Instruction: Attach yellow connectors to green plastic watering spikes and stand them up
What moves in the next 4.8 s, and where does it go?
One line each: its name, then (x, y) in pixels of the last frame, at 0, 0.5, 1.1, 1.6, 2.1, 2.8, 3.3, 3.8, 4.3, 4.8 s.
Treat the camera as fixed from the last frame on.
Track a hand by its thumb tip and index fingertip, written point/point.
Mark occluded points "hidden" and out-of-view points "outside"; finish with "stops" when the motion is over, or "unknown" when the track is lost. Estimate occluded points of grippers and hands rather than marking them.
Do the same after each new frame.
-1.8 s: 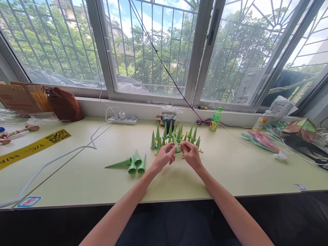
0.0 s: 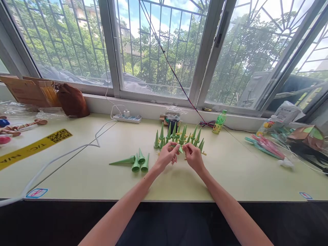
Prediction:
left hand: (181, 145)/(179, 146) (183, 150)/(179, 144) (179, 143)/(178, 144) (177, 141)/(181, 158) (179, 143)/(182, 153) (184, 149)/(183, 145) (182, 151)/(185, 144) (184, 147)/(180, 140) (180, 143)/(182, 157) (183, 149)/(179, 156)

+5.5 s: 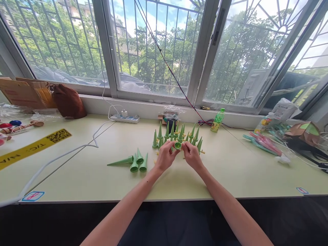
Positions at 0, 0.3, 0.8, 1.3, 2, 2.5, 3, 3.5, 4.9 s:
left hand: (181, 150)/(180, 144) (176, 143)/(175, 150) (177, 142)/(181, 156) (181, 146)/(182, 152) (179, 145)/(179, 156) (182, 150)/(182, 150) (182, 149)/(181, 145) (177, 142)/(178, 160) (180, 152)/(177, 153)

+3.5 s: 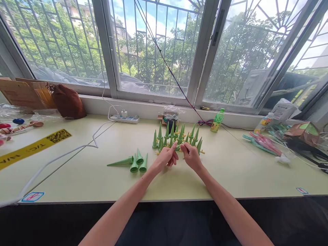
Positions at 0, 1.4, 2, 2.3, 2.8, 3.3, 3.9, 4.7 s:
left hand: (177, 143)/(178, 160) (180, 152)/(177, 153) (174, 142)/(177, 150) (175, 142)/(177, 161) (181, 147)/(180, 155) (180, 151)/(182, 151) (176, 142)/(176, 157) (181, 148)/(176, 155)

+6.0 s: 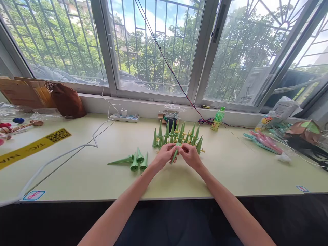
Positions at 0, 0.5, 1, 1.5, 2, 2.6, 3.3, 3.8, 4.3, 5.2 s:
left hand: (181, 146)/(180, 147) (180, 146)/(181, 150) (180, 146)/(181, 150) (179, 143)/(178, 142) (177, 151)/(178, 147) (175, 146)/(174, 153) (175, 148)/(178, 146) stops
right hand: (178, 147)/(182, 154) (178, 148)/(182, 155) (178, 147)/(183, 154) (183, 143)/(181, 151) (184, 140)/(185, 147) (188, 147)/(186, 150) (183, 152)/(178, 147) (183, 152)/(178, 148) (184, 152)/(178, 146) (183, 152)/(179, 152)

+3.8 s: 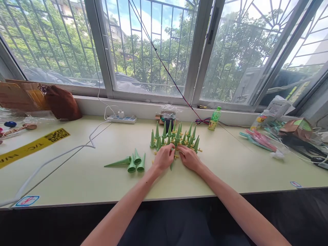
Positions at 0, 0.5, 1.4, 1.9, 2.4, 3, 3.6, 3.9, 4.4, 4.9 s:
green plastic watering spike: (173, 158) (173, 158) (172, 158) (173, 157) (174, 157) (171, 150) (172, 150) stops
left hand: (174, 150)/(175, 150) (174, 150)/(175, 150) (174, 150)/(175, 148) (176, 155)/(176, 148) (177, 156)/(176, 150) (174, 148)/(174, 143) (175, 149)/(174, 142) (176, 149)/(177, 142) (176, 148)/(176, 142) (179, 152)/(177, 143)

